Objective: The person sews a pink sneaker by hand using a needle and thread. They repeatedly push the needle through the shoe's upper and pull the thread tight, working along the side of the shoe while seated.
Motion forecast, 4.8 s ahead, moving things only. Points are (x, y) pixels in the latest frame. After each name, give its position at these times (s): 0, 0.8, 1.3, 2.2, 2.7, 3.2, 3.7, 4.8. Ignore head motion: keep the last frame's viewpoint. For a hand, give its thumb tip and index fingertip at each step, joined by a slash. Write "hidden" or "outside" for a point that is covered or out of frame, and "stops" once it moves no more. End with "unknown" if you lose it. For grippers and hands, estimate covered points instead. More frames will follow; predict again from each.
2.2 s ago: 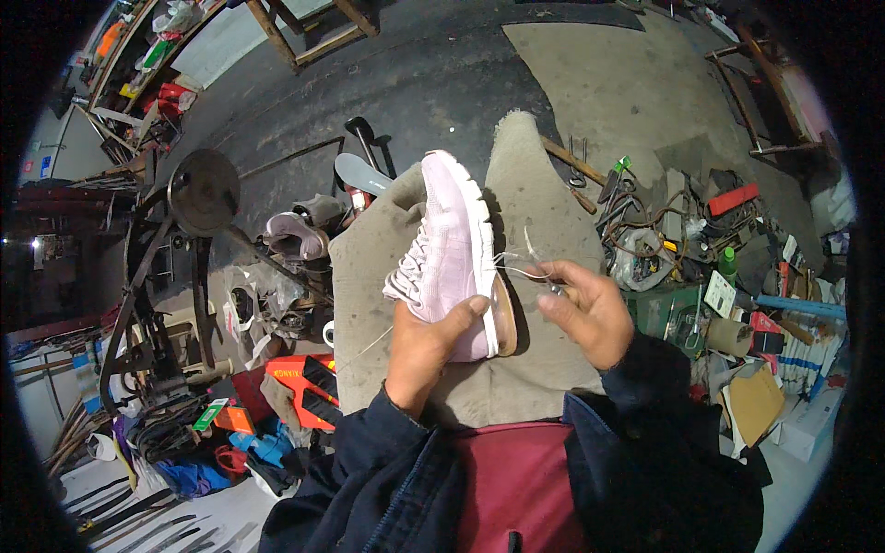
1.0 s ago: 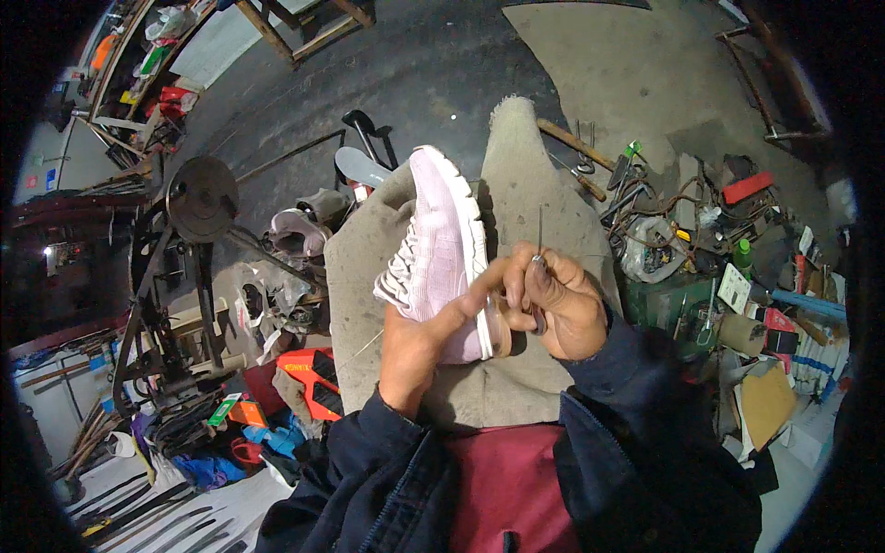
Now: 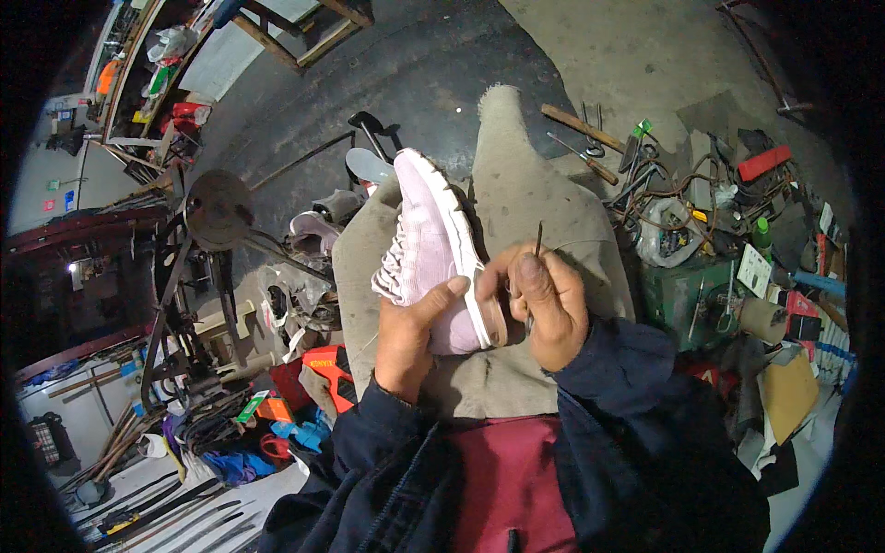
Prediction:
pink sneaker with white sole: (437, 256) (441, 259) (444, 273) stops
stitching awl with dark handle: (536, 259) (582, 301) (594, 315) (626, 268) (535, 274) (512, 260) (501, 311) (596, 229)
white sewing thread: (484, 270) (513, 277) (516, 294) (517, 281) (486, 281) (481, 281) (517, 274) (507, 240)
left hand: (461, 286)/(444, 253) (424, 320)/(435, 313) (348, 327)/(350, 352) (257, 346)/(274, 357) (283, 363)/(303, 366) (289, 360)/(307, 363) (293, 377)/(309, 381) (348, 399)/(339, 367)
right hand: (528, 258)/(504, 287) (566, 321)/(579, 313) (576, 333)/(595, 325) (602, 276)/(616, 289) (522, 275)/(519, 250) (492, 283)/(502, 294) (488, 309)/(500, 311) (592, 242)/(582, 200)

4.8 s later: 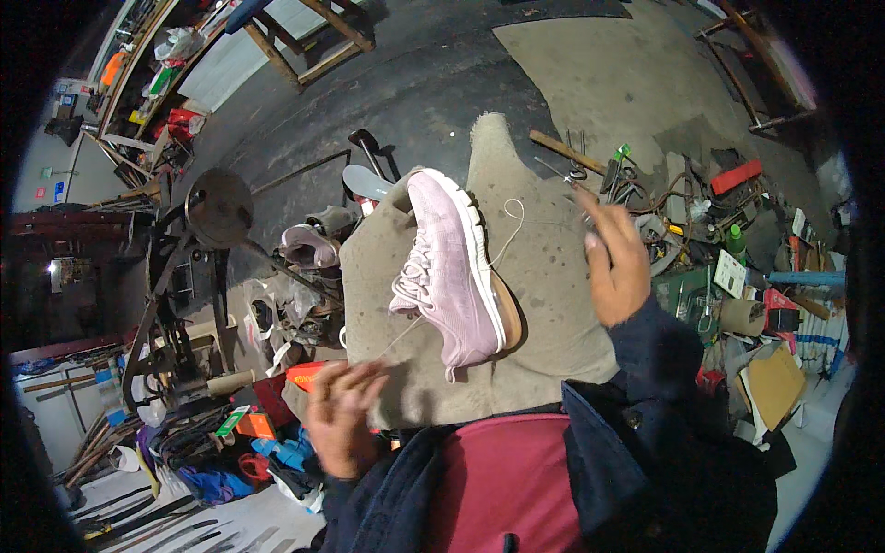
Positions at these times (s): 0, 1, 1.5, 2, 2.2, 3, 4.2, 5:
pink sneaker with white sole: (454, 271) (454, 261) (450, 261) (451, 263) (453, 263) (451, 247) (476, 245) (492, 235)
stitching awl with dark handle: (589, 225) (525, 306) (512, 279) (518, 282) (518, 281) (537, 281) (533, 269) (534, 270)
left hand: (350, 397)/(339, 366) (484, 316)/(478, 300) (483, 318)/(481, 303) (476, 312)/(478, 296) (477, 312)/(482, 302) (479, 300)/(481, 286) (493, 296)/(494, 291) (516, 306)/(517, 288)
right hand: (585, 237)/(576, 200) (534, 309)/(505, 285) (519, 280)/(492, 276) (531, 287)/(501, 276) (527, 284)/(501, 277) (541, 285)/(517, 281) (536, 271)/(525, 268) (531, 273)/(524, 269)

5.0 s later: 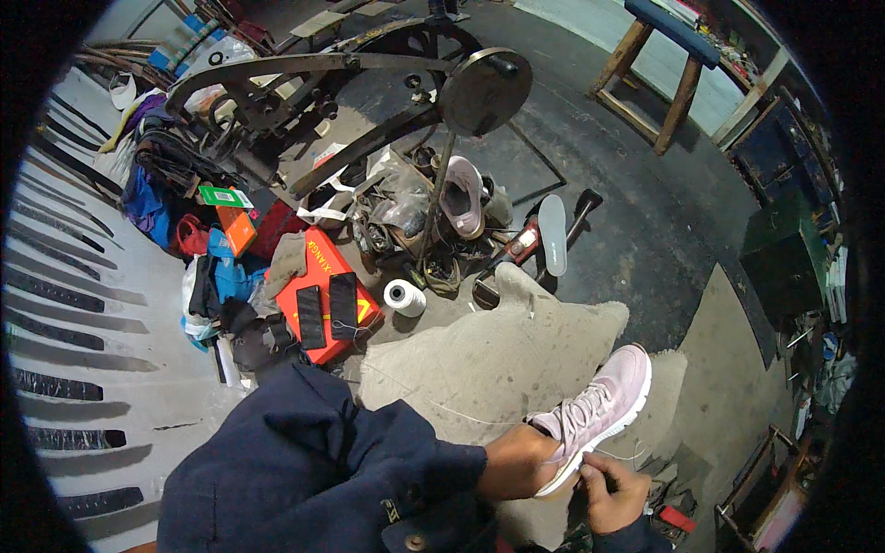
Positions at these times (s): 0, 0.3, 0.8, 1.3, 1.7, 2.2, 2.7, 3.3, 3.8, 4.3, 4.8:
pink sneaker with white sole: (597, 415) (596, 415) (583, 419) (580, 417) (577, 416) (587, 417) (595, 415) (604, 415) (607, 413) (604, 417) (589, 418)
stitching awl with dark handle: (592, 470) (597, 465) (587, 467) (590, 465) (589, 463) (590, 466) (603, 465) (610, 462) (615, 455) (623, 471) (590, 486)
white sewing thread: (619, 456) (619, 456) (619, 456) (619, 456) (619, 456) (450, 408) (441, 393) (456, 394) (453, 390) (621, 441) (610, 445)
left hand: (552, 468)/(565, 457) (557, 464)/(554, 453) (541, 463)/(549, 449) (518, 445)/(528, 435) (511, 451)/(502, 454) (544, 437)/(576, 424) (563, 432)/(600, 401) (556, 442)/(592, 413) (570, 439)/(597, 419) (563, 446)/(601, 420) (545, 459)/(575, 423)
right hand: (589, 469)/(587, 460) (589, 465)/(586, 457) (587, 474)/(582, 454) (583, 471)/(580, 453) (582, 467)/(580, 450) (585, 470)/(582, 454) (596, 466)/(598, 453) (596, 464)/(606, 457) (588, 457)/(613, 466) (600, 469)/(619, 485) (589, 502)/(602, 453)

